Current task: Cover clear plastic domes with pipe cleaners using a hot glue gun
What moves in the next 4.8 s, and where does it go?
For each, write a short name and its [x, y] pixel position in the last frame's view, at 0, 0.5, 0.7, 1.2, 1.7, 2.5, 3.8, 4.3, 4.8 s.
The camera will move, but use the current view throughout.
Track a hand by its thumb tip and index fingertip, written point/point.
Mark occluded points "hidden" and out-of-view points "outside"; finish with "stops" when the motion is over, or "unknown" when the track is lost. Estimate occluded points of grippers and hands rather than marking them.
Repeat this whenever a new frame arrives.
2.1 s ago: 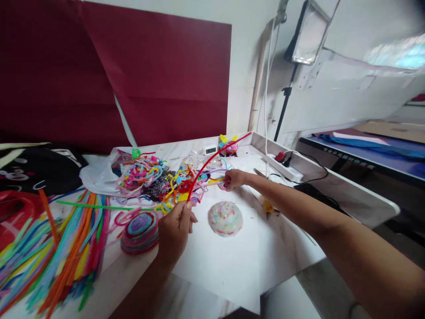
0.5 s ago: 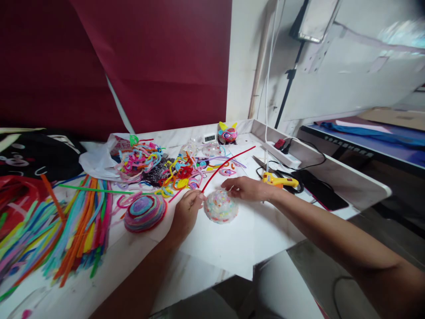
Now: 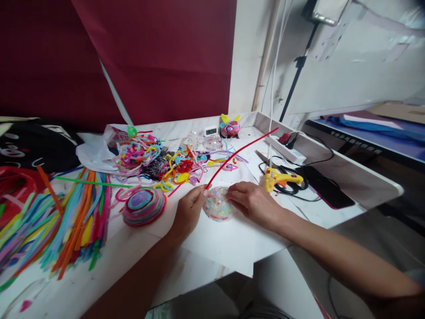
red pipe cleaner: [234, 154] [241, 154] [240, 162] [243, 161] [244, 163] [244, 162] [244, 164] [243, 164] [240, 165]
right hand: [230, 200]/[227, 201] [229, 205]/[229, 207] [231, 203]/[230, 205] [229, 204]/[228, 207] [233, 203]/[229, 204] [234, 199]/[231, 200] [234, 196]/[230, 196] [229, 192]/[229, 195] [230, 192]/[229, 193]

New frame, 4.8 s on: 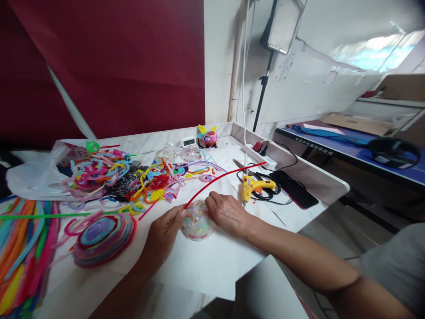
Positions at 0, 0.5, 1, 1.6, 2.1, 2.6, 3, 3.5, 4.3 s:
yellow hot glue gun: [254, 185] [254, 185] [252, 184] [252, 175] [247, 169] stops
right hand: [209, 207]/[208, 208] [240, 196]/[237, 198] [266, 187]/[258, 183] [265, 175]/[258, 174] [258, 169]/[252, 167] [257, 170]/[253, 170] [257, 172]/[253, 168] [272, 163]/[263, 161] [266, 176]/[262, 184]

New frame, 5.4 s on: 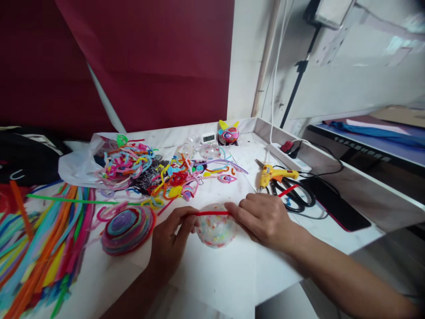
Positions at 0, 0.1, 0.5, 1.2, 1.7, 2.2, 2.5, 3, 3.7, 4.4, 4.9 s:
red pipe cleaner: [242, 211] [240, 217] [239, 233] [240, 241] [239, 243] [243, 239] [246, 235] [244, 233] [244, 235] [244, 223] [238, 229]
left hand: [192, 217]/[196, 214] [192, 215]/[192, 214] [192, 212]/[186, 211] [196, 215]/[194, 220] [199, 217]/[189, 219] [214, 234]/[209, 216] [210, 232]/[210, 214] [209, 231]/[212, 208] [209, 236]/[216, 209] [202, 229]/[210, 207] [205, 235]/[210, 209]
right hand: [235, 213]/[228, 208] [234, 221]/[227, 214] [228, 237]/[221, 229] [220, 250]/[216, 241] [221, 249]/[213, 240] [218, 245]/[214, 238] [218, 245]/[218, 240] [222, 245]/[219, 240] [222, 247]/[215, 240] [225, 233]/[221, 230] [230, 242]/[219, 237]

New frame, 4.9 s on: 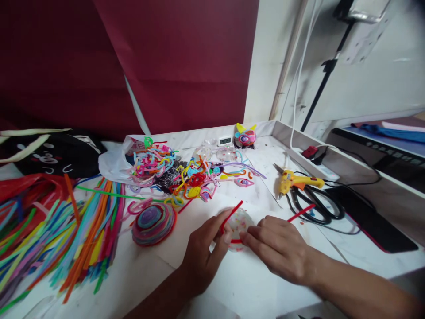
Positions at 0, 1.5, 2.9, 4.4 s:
red pipe cleaner: [260, 234] [270, 240] [277, 255] [276, 256]
left hand: [227, 236]/[232, 211] [229, 240]/[222, 255] [237, 243]/[237, 243] [232, 242]/[230, 246]
right hand: [253, 246]/[241, 240] [254, 241]/[242, 231] [259, 242]/[252, 239] [256, 244]/[251, 244]

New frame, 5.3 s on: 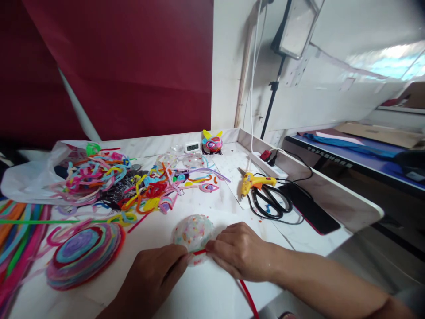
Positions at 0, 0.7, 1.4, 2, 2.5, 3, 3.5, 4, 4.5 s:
red pipe cleaner: [232, 264] [231, 265] [234, 262] [245, 269] [262, 280] [275, 255] [270, 255] stops
clear plastic dome with colored specks: [194, 237] [194, 237] [194, 240] [196, 239] [198, 237] [200, 228] [203, 234] [203, 237] [203, 240]
left hand: [187, 257]/[186, 261] [186, 257]/[186, 263] [176, 245]/[184, 231] [191, 251]/[190, 220] [203, 266]/[192, 216] [201, 255]/[195, 208] [203, 256]/[202, 217] [202, 258]/[204, 224] [202, 261]/[203, 226]
right hand: [211, 255]/[210, 255] [211, 256]/[210, 257] [216, 249]/[211, 252] [216, 250]/[215, 255] [224, 259]/[226, 270] [223, 212]/[221, 206] [221, 217]/[216, 216] [220, 225]/[221, 225] [224, 223]/[222, 228]

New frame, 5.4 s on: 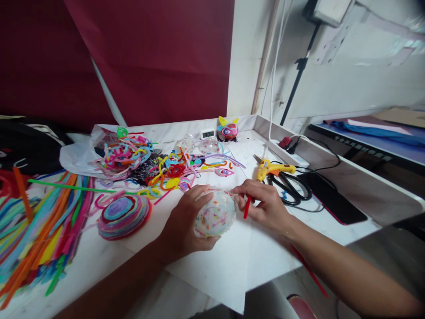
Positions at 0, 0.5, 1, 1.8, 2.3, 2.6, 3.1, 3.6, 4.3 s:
red pipe cleaner: [283, 230] [282, 233] [285, 229] [283, 239] [288, 244] [400, 193] [271, 209] [294, 185] [242, 213]
clear plastic dome with colored specks: [216, 214] [217, 216] [215, 213] [207, 204] [201, 198] [204, 200] [205, 202] [207, 202] [199, 206]
left hand: [214, 231]/[214, 198] [215, 233]/[218, 202] [214, 233]/[211, 194] [211, 217]/[201, 188] [206, 208]/[194, 182] [209, 213]/[197, 185] [210, 215]/[201, 188] [212, 215]/[203, 187] [211, 217]/[212, 217]
right hand: [236, 199]/[231, 196] [235, 205]/[235, 203] [244, 192]/[244, 196] [236, 203]/[230, 203] [240, 197]/[236, 200] [359, 160]/[316, 155] [239, 201]/[227, 189] [259, 169]/[251, 152] [224, 204]/[217, 195]

